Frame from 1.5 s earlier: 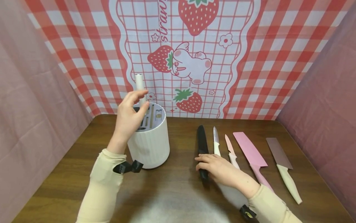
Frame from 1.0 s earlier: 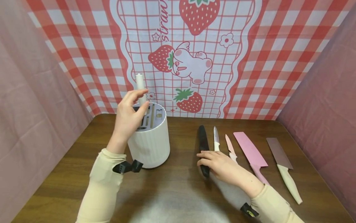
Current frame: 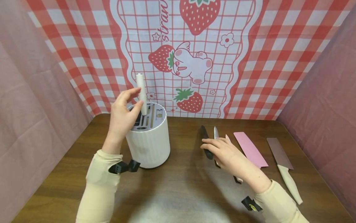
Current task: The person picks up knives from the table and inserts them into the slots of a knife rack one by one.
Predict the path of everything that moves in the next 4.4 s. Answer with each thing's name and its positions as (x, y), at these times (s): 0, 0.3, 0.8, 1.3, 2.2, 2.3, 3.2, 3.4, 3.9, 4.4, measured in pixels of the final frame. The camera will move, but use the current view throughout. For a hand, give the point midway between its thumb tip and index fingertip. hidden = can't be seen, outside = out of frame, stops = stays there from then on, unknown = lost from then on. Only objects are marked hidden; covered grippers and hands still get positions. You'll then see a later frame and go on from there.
black knife: (206, 139) (207, 138) (208, 133) (209, 129) (208, 129) (207, 129) (206, 132) (206, 132) (207, 134) (206, 137)
left hand: (146, 95) (153, 99) (158, 102) (163, 106) (168, 109) (169, 109) (174, 112) (174, 112) (177, 114) (180, 116)
right hand: (211, 149) (212, 142) (210, 133) (212, 128) (212, 123) (212, 123) (212, 119) stops

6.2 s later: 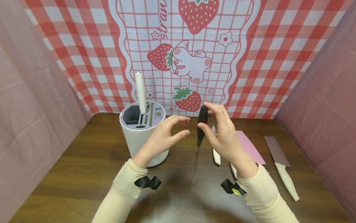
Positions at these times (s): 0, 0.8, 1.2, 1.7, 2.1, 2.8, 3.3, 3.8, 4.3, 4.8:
black knife: (199, 144) (193, 143) (191, 143) (192, 143) (192, 143) (190, 143) (188, 144) (188, 144) (186, 145) (185, 143)
left hand: (192, 126) (201, 132) (200, 132) (200, 132) (199, 133) (198, 132) (196, 133) (196, 133) (194, 132) (191, 130)
right hand: (204, 114) (201, 115) (200, 116) (199, 116) (201, 116) (200, 121) (202, 124) (205, 130) (209, 137) (210, 143)

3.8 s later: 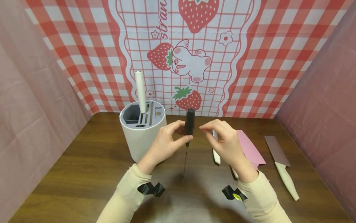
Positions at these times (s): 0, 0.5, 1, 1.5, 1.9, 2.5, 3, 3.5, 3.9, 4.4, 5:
black knife: (187, 144) (186, 144) (185, 142) (179, 138) (175, 134) (168, 122) (157, 109) (143, 97) (126, 87) (115, 79) (104, 76)
left hand: (196, 132) (194, 131) (191, 130) (184, 127) (180, 123) (172, 110) (158, 94) (142, 82) (121, 70) (110, 63) (98, 58)
right hand: (205, 130) (209, 136) (210, 142) (211, 149) (211, 150) (212, 146) (211, 146) (211, 146) (210, 147) stops

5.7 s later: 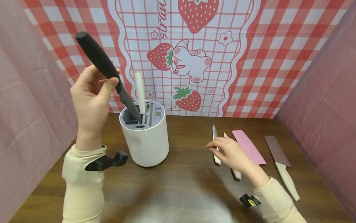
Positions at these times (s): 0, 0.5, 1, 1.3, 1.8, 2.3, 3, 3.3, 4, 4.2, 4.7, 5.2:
black knife: (120, 87) (123, 88) (127, 90) (129, 92) (132, 97) (135, 103) (139, 111) (140, 113) (141, 116) stops
left hand: (119, 72) (125, 75) (130, 78) (131, 80) (135, 85) (138, 91) (142, 99) (143, 101) (144, 104) stops
right hand: (211, 149) (213, 150) (218, 151) (218, 152) (219, 154) (220, 154) (221, 158) (220, 157) (219, 158) (219, 159) (218, 158) (217, 155)

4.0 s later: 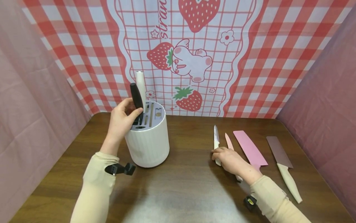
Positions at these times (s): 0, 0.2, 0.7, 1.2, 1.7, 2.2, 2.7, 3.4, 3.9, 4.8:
small cream-handled paring knife: (216, 143) (216, 143) (216, 143) (217, 141) (217, 138) (218, 136) (219, 135) stops
right hand: (220, 159) (220, 160) (219, 159) (217, 156) (218, 152) (219, 146) (220, 143) (224, 136) (225, 134) (228, 129)

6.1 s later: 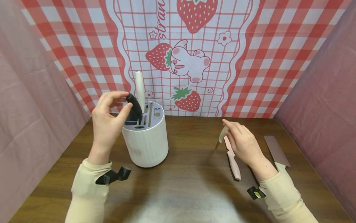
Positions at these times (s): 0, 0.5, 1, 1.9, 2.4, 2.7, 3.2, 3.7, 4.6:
small cream-handled paring knife: (221, 139) (220, 141) (219, 143) (218, 145) (218, 146) (217, 146) (215, 145) (212, 145) (202, 144)
left hand: (133, 99) (132, 100) (136, 102) (158, 114) (169, 121) (176, 124) (181, 126) (184, 130) (194, 133)
right hand: (227, 126) (227, 125) (228, 126) (227, 125) (227, 124) (226, 124) (224, 123) (221, 122) (212, 121)

